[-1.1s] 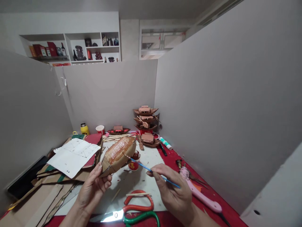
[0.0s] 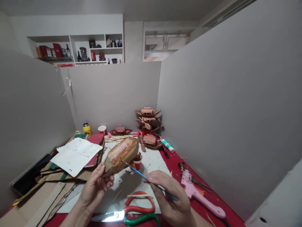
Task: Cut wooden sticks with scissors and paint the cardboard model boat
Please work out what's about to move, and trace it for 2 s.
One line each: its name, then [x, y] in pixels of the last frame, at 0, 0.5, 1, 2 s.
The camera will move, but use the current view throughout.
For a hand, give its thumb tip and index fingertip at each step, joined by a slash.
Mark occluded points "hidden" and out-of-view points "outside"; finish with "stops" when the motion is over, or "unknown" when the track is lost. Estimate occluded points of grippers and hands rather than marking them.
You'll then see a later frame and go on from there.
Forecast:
blue paintbrush: [149, 180] [154, 167] [157, 162] [158, 162]
left hand: [107, 167]/[105, 164] [108, 168]/[107, 165] [111, 169]/[112, 167] [110, 169]/[111, 166]
right hand: [154, 186]/[149, 181] [156, 175]/[154, 168] [157, 169]/[154, 163] [160, 168]/[156, 163]

